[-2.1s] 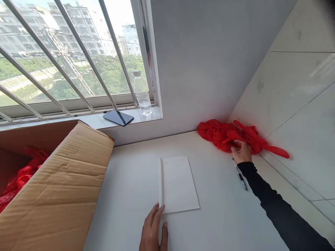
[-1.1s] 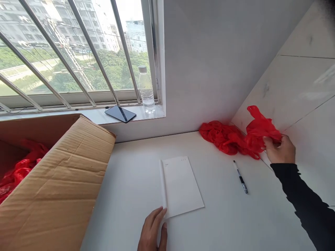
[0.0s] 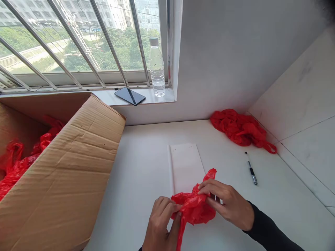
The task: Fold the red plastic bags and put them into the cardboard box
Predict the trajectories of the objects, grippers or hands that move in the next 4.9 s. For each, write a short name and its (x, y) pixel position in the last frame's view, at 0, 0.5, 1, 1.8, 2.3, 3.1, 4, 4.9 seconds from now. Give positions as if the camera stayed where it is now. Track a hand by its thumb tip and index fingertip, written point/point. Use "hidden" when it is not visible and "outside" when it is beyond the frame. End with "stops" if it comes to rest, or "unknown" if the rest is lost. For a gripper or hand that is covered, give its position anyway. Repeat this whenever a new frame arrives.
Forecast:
red plastic bag: (195, 207) (195, 210) (194, 207) (195, 207) (188, 211) (199, 209) (186, 223) (183, 214)
left hand: (178, 212)/(184, 214) (188, 218)/(191, 203) (184, 213)/(191, 211) (188, 214)/(194, 211) (165, 160)/(171, 153) (190, 218)/(197, 211) (166, 227)/(170, 225) (159, 217)/(164, 200)
right hand: (210, 197)/(199, 197) (209, 203)/(198, 202) (206, 207)/(200, 196) (206, 206)/(200, 201) (206, 215)/(198, 210) (209, 216)/(202, 211) (209, 218)/(208, 226) (204, 202)/(201, 200)

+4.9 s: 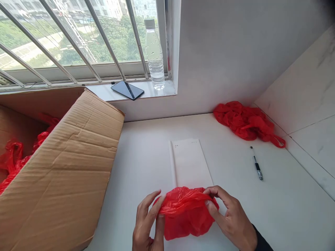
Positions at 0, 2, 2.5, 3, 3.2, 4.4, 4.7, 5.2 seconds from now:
red plastic bag: (186, 212) (190, 224) (192, 231) (196, 237) (193, 237) (193, 231) (191, 223) (186, 237)
right hand: (208, 199)/(204, 196) (202, 225)/(197, 225) (214, 241)/(199, 214) (217, 232)/(209, 228) outside/(206, 250) (200, 213)/(191, 202) (212, 192)/(203, 190) (199, 232)/(195, 236)

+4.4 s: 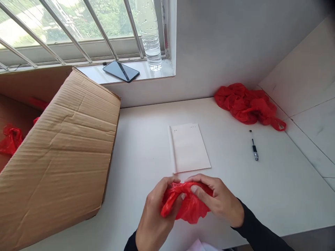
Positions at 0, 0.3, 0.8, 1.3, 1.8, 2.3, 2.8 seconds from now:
red plastic bag: (187, 202) (186, 195) (181, 205) (180, 209) (177, 208) (178, 213) (185, 199)
left hand: (181, 192)/(180, 186) (158, 186)/(167, 187) (197, 221)/(189, 188) (192, 207)/(196, 200) (188, 215)/(191, 209) (196, 244)/(190, 193) (165, 216)/(167, 190)
right hand: (194, 187)/(187, 179) (207, 169)/(198, 168) (193, 201)/(189, 205) (201, 214)/(196, 213) (196, 205)/(188, 194) (188, 199)/(182, 200) (212, 179)/(208, 182)

